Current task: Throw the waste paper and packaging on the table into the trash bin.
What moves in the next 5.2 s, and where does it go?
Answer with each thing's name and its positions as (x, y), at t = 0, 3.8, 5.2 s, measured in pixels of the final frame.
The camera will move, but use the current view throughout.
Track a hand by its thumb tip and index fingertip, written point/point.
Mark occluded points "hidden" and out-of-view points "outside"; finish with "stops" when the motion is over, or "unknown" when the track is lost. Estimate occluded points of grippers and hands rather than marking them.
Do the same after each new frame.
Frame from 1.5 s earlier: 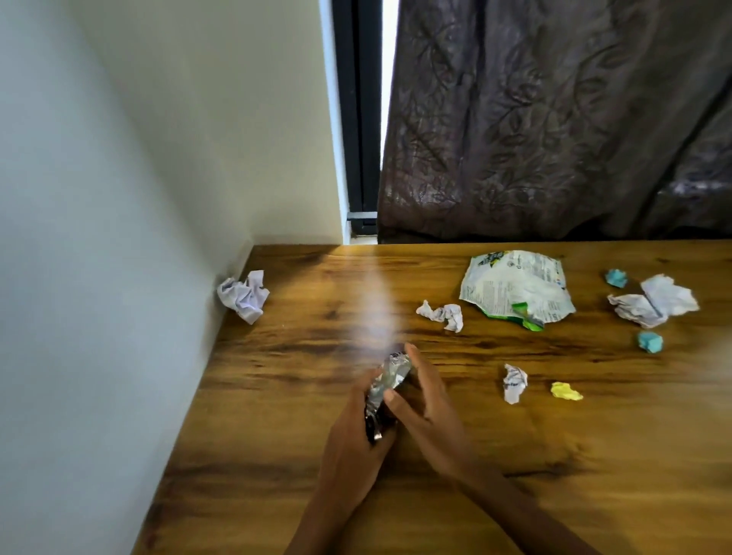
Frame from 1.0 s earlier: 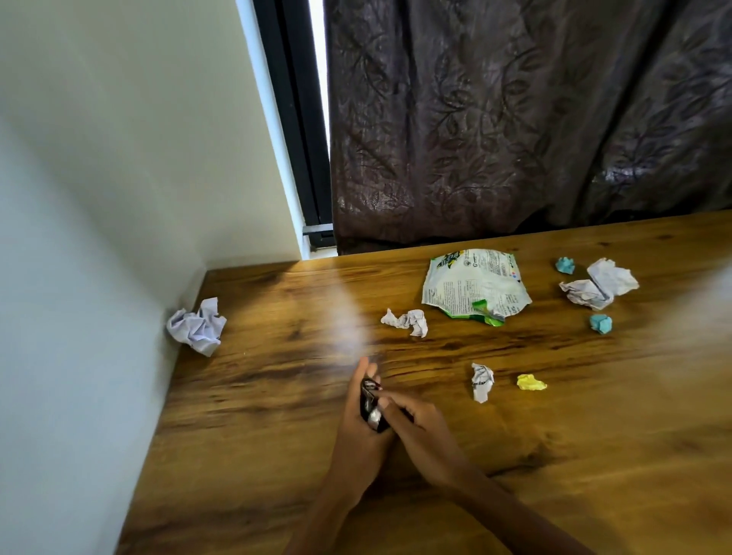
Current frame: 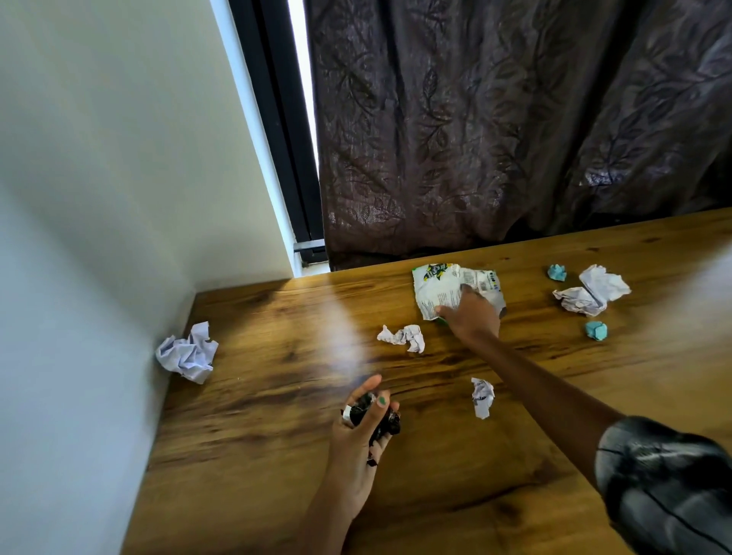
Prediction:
dark silver foil wrapper: (373, 417) hidden outside
green and white snack packet: (457, 291) outside outside
right hand: (437, 307)/(467, 285) outside outside

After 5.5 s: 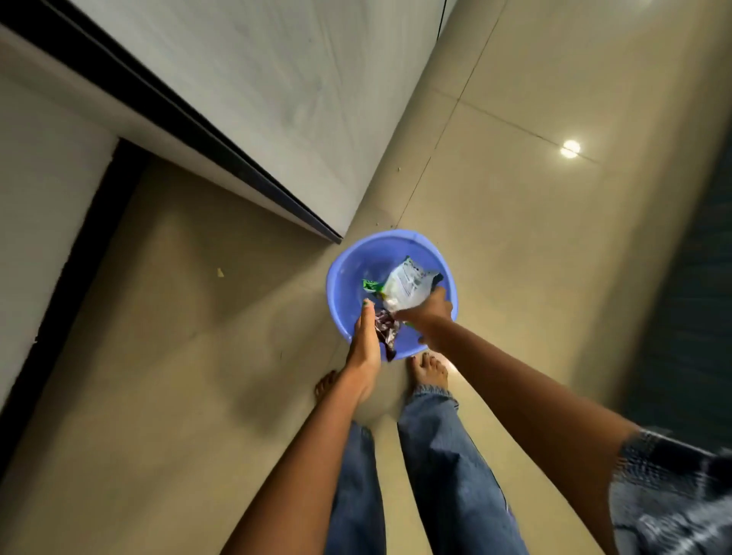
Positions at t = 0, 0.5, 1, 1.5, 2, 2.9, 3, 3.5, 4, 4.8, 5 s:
green and white snack packet: (405, 286) (393, 302) stops
left hand: (370, 303)/(378, 306) (354, 291)/(360, 295) outside/(104, 409) unknown
right hand: (390, 315)/(430, 292) (409, 309)/(415, 297) outside/(180, 418) unknown

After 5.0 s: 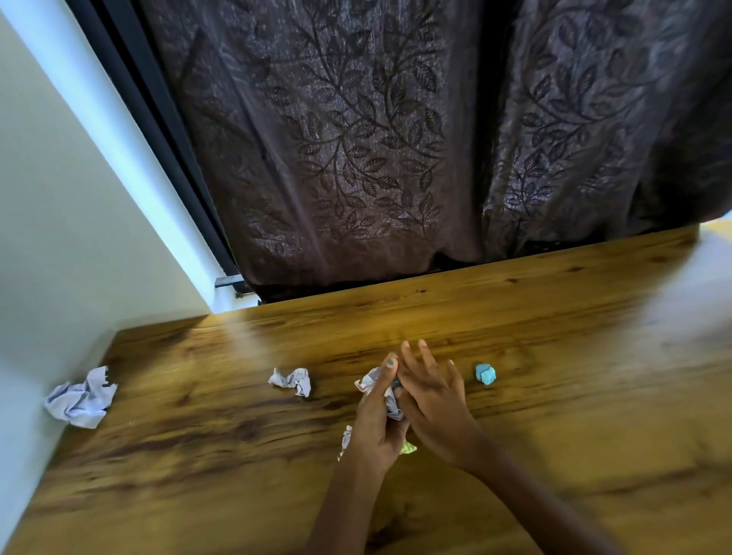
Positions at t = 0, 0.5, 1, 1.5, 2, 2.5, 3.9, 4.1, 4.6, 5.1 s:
large crumpled white paper: (383, 392) (388, 401) (386, 406) (426, 426) (633, 532) outside outside outside hidden hidden
teal paper ball: (422, 355) (397, 382) hidden hidden hidden hidden hidden hidden hidden hidden
teal paper ball: (485, 373) (469, 380) (450, 388) (427, 398) (598, 482) outside hidden hidden hidden hidden
left hand: (398, 362)/(410, 357) (399, 376)/(402, 367) (401, 379)/(406, 372) (396, 406)/(449, 395) (623, 520)/(667, 517) outside outside outside outside outside
right hand: (403, 387)/(389, 347) (490, 398)/(476, 363) (405, 382)/(389, 364) (437, 413)/(419, 382) (663, 546)/(644, 503) outside outside outside outside outside

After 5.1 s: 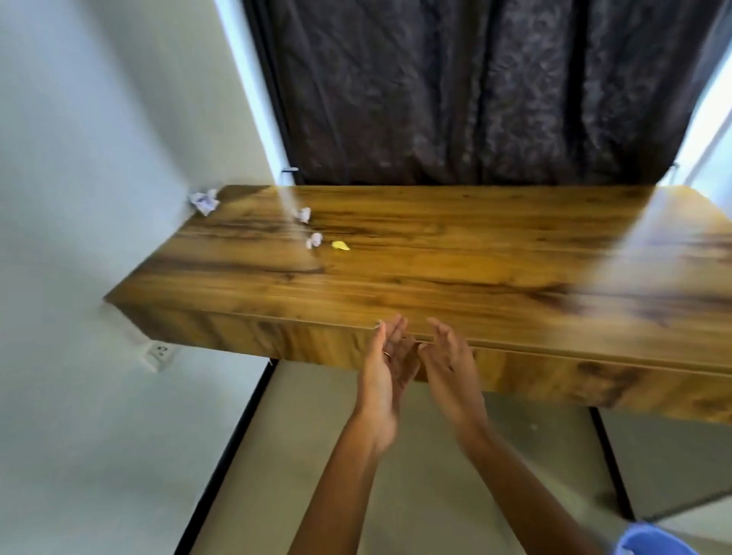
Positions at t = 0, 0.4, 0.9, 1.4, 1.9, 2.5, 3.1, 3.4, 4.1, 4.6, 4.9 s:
small crumpled white paper: (313, 240) (313, 240) (313, 240) (301, 238) (256, 237) (247, 237) (206, 232) (185, 234) (199, 230) hidden hidden
small twisted white paper: (302, 214) (302, 214) (302, 214) (302, 214) (302, 214) (278, 215) (211, 227) (191, 228) (204, 226) hidden hidden
crumpled white paper ball: (205, 201) (205, 201) (205, 201) (205, 201) (205, 201) (205, 201) (205, 201) (197, 200) (205, 209) (221, 217) (262, 227)
left hand: (383, 323)/(407, 314) (268, 292)/(291, 281) (232, 237)/(252, 236) (262, 225)/(278, 227) (258, 220)/(267, 219) (250, 219)/(259, 219) (206, 215)/(212, 211) (182, 219)/(186, 211) (196, 208)/(206, 206) (221, 198)/(242, 209) (256, 207)/(262, 211)
right hand: (420, 344)/(426, 316) (313, 291)/(314, 271) (298, 242)/(306, 226) (298, 235)/(296, 224) (250, 209)/(251, 195) (275, 214)/(270, 205) (197, 196)/(205, 198) (186, 197)/(193, 181) (195, 204)/(195, 192) (199, 196)/(226, 196) (264, 202)/(281, 194)

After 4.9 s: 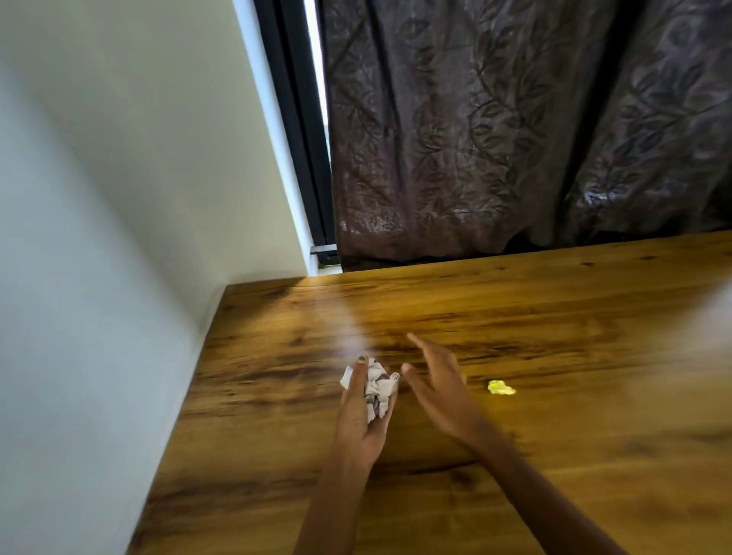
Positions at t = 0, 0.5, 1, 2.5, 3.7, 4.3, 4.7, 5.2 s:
crumpled white paper ball: (369, 382) (403, 388) (440, 398) (714, 543) outside outside outside outside
crumpled yellow paper: (501, 388) (491, 375) (480, 360) hidden hidden hidden hidden hidden
left hand: (371, 362)/(378, 364) (412, 366)/(416, 369) (462, 379)/(469, 377) outside outside outside outside outside
right hand: (401, 360)/(407, 329) (500, 436)/(487, 403) (481, 358)/(460, 349) outside outside outside outside outside

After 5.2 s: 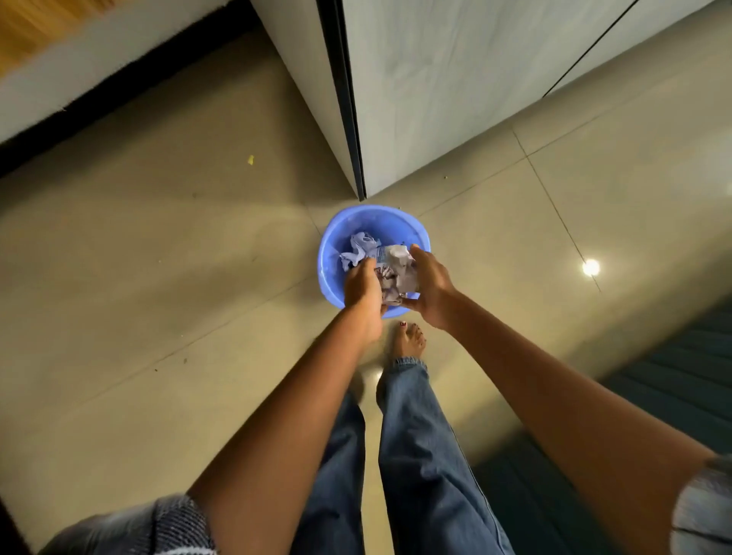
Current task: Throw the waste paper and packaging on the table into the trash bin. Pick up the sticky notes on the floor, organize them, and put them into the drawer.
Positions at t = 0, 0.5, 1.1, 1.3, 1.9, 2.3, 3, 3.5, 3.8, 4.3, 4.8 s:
crumpled white paper ball: (397, 270) (373, 242) (373, 242) (373, 242) (373, 242) (373, 242) hidden hidden hidden hidden hidden
left hand: (373, 260)/(385, 261) (354, 245)/(364, 250) (357, 257)/(368, 266) (343, 268)/(351, 273) (217, 389)/(222, 375) (154, 528)/(161, 509) outside outside (201, 541)/outside (203, 539)/outside (199, 544)/outside
right hand: (411, 247)/(396, 253) (416, 230)/(401, 243) (411, 265)/(402, 278) (401, 276)/(395, 292) (300, 342)/(310, 319) (187, 465)/(181, 427) outside outside (195, 554)/outside outside outside

